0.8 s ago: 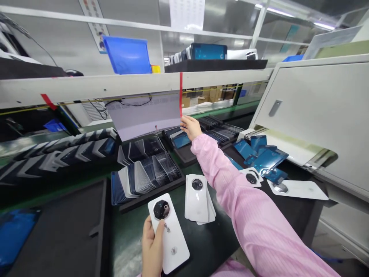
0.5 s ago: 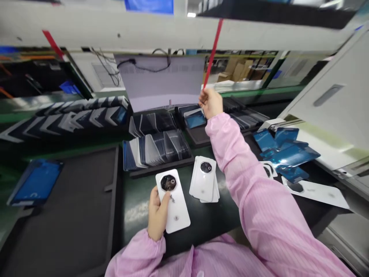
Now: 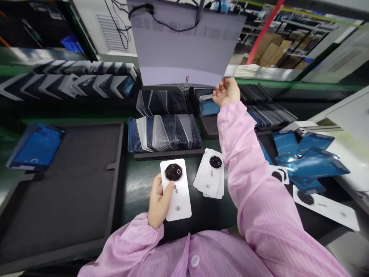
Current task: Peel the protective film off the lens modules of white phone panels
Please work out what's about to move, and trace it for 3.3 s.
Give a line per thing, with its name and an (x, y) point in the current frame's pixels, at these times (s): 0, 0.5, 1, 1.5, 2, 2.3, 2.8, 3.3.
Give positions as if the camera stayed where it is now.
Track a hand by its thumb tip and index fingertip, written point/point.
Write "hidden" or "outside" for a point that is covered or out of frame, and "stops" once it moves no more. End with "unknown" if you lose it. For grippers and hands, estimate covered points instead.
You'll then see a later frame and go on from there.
white phone back panel with round black lens module: (176, 189) (177, 191) (178, 196) (180, 195) stops
small red sticker: (215, 120) (184, 183) (182, 186) (183, 191) (186, 193) (191, 185) (188, 183) (186, 181)
left hand: (173, 180)/(168, 173) (175, 185)/(176, 178) (181, 189)/(183, 188) (181, 192)/(183, 193) (183, 195)/(185, 195) (183, 195)/(186, 191) stops
right hand: (226, 78)/(222, 81) (187, 183)/(181, 183) (189, 193)/(180, 188) (191, 192)/(188, 185) (190, 192)/(187, 193) (197, 186)/(194, 187) (192, 182)/(191, 183) (191, 180)/(193, 176)

